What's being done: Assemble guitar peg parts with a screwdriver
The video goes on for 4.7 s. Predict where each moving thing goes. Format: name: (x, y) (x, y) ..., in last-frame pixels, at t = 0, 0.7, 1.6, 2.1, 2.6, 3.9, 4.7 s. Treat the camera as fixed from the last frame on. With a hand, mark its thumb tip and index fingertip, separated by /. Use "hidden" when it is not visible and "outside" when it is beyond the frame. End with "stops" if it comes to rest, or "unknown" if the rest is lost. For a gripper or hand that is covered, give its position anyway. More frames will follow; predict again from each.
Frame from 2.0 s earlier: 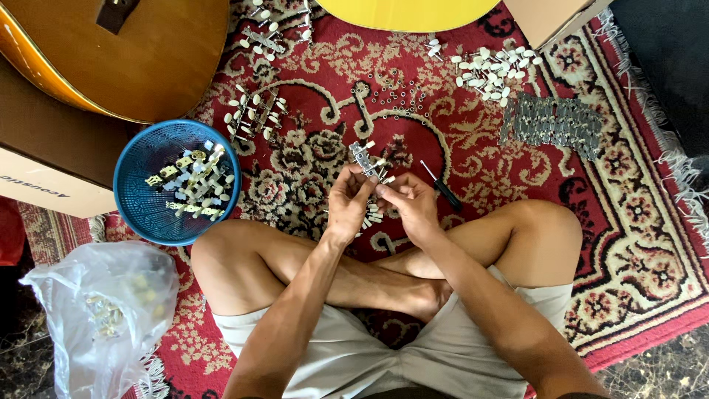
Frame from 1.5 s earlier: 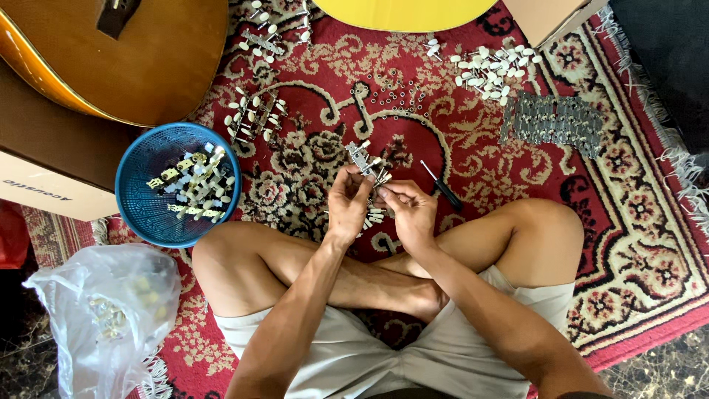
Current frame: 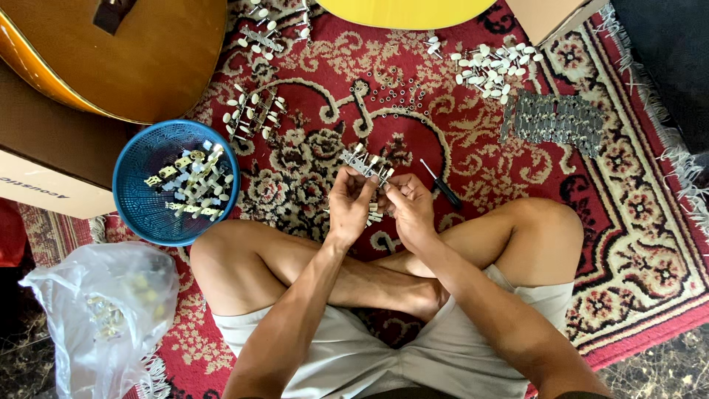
metal tuning machine strip with three cream knobs: (367, 165) (363, 164) (365, 167) (362, 168) (364, 168) (361, 168) (354, 172)
left hand: (375, 179)/(364, 179) (367, 174)/(361, 175) (376, 177)/(365, 180) (370, 174)/(361, 177) (378, 177)/(368, 178) (376, 177)/(368, 179) (359, 178)/(353, 179)
right hand: (385, 186)/(387, 182) (382, 187)/(382, 182) (388, 185)/(389, 180) (386, 186)/(385, 175) (386, 186)/(388, 181) (387, 186)/(386, 180) (401, 202)/(406, 198)

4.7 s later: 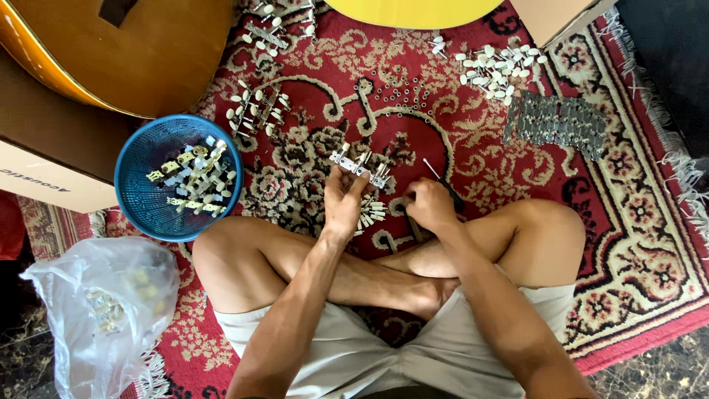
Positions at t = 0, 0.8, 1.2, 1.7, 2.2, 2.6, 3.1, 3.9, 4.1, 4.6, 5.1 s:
metal tuning machine strip with three cream knobs: (359, 168) (378, 183) (378, 181) (378, 180) (378, 178) (377, 180) (377, 182) (368, 167) stops
left hand: (364, 175)/(358, 175) (384, 193)/(381, 190) (386, 190)/(384, 183) (385, 190)/(385, 184) (385, 187)/(381, 183) (382, 192)/(376, 186) (381, 191)/(377, 186) (374, 178)/(371, 174) stops
right hand: (404, 199)/(410, 195) (393, 193)/(386, 193) (396, 188)/(387, 185) (393, 189)/(385, 193) (392, 194)/(382, 188) (391, 198)/(387, 194) (408, 185)/(400, 169) (399, 200)/(399, 192) (393, 194)/(392, 186) (387, 191)/(387, 182) (386, 188)/(388, 182)

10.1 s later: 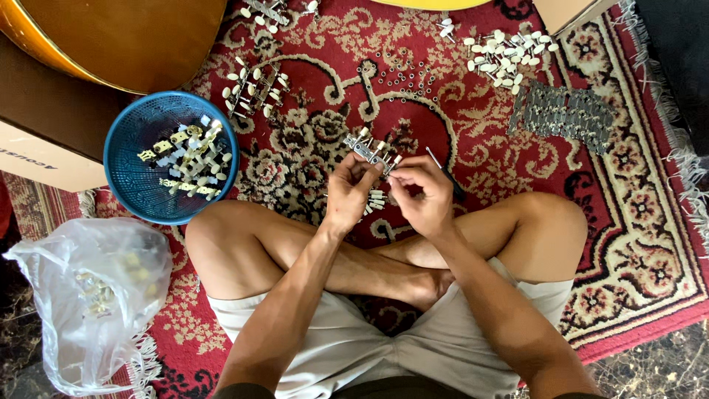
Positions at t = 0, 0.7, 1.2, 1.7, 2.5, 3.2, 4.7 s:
right hand: (392, 178)/(390, 176) (393, 179)/(395, 170) (392, 179)/(393, 172) (392, 179)/(396, 174) (394, 180)/(400, 176) (388, 178)/(394, 171) (418, 198)/(421, 190)

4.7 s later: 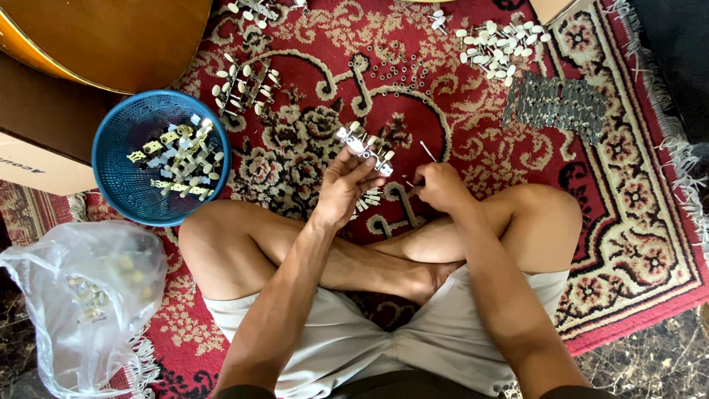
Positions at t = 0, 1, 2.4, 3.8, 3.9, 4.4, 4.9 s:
metal tuning machine strip with three cream knobs: (364, 150) (380, 170) (382, 168) (379, 161) (380, 163) (348, 185) (346, 188)
left hand: (373, 160)/(373, 152) (384, 172)/(384, 164) (387, 162)/(386, 162) (369, 165)/(377, 162) (372, 162)/(380, 164) (323, 148)/(348, 151) (317, 155)/(345, 153)
right hand: (414, 190)/(417, 183) (408, 166)/(404, 157) (400, 166)/(390, 164) (384, 179)/(375, 176) (383, 182)/(375, 177) (351, 206)/(346, 194) (348, 204)/(342, 196)

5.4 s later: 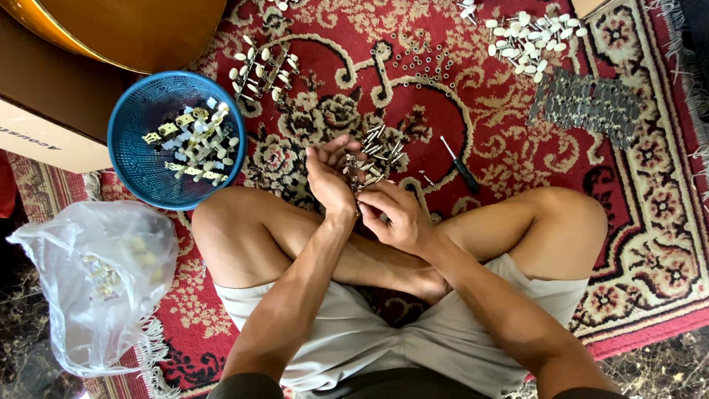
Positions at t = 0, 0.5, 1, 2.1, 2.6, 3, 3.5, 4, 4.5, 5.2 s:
metal tuning machine strip with three cream knobs: (354, 177) (354, 185) (357, 182) (392, 156) (387, 142) (391, 148) (392, 150) (382, 143) (385, 143) (387, 140)
left hand: (307, 149)/(347, 138) (323, 135)/(348, 137) (331, 134)/(355, 137) (397, 165)/(388, 150) (392, 155)/(384, 144) (397, 160)/(389, 149) (399, 160)/(391, 149) (386, 152)/(376, 142) (387, 153)/(377, 143) (392, 152)/(382, 139)
right hand: (360, 204)/(354, 198) (361, 204)/(355, 195) (361, 199)/(354, 195) (417, 169)/(415, 163) (424, 180)/(429, 174) (410, 175)/(408, 169) (405, 177)/(411, 169) (438, 162)/(439, 156) (422, 172)/(424, 168) (403, 177)/(407, 166)

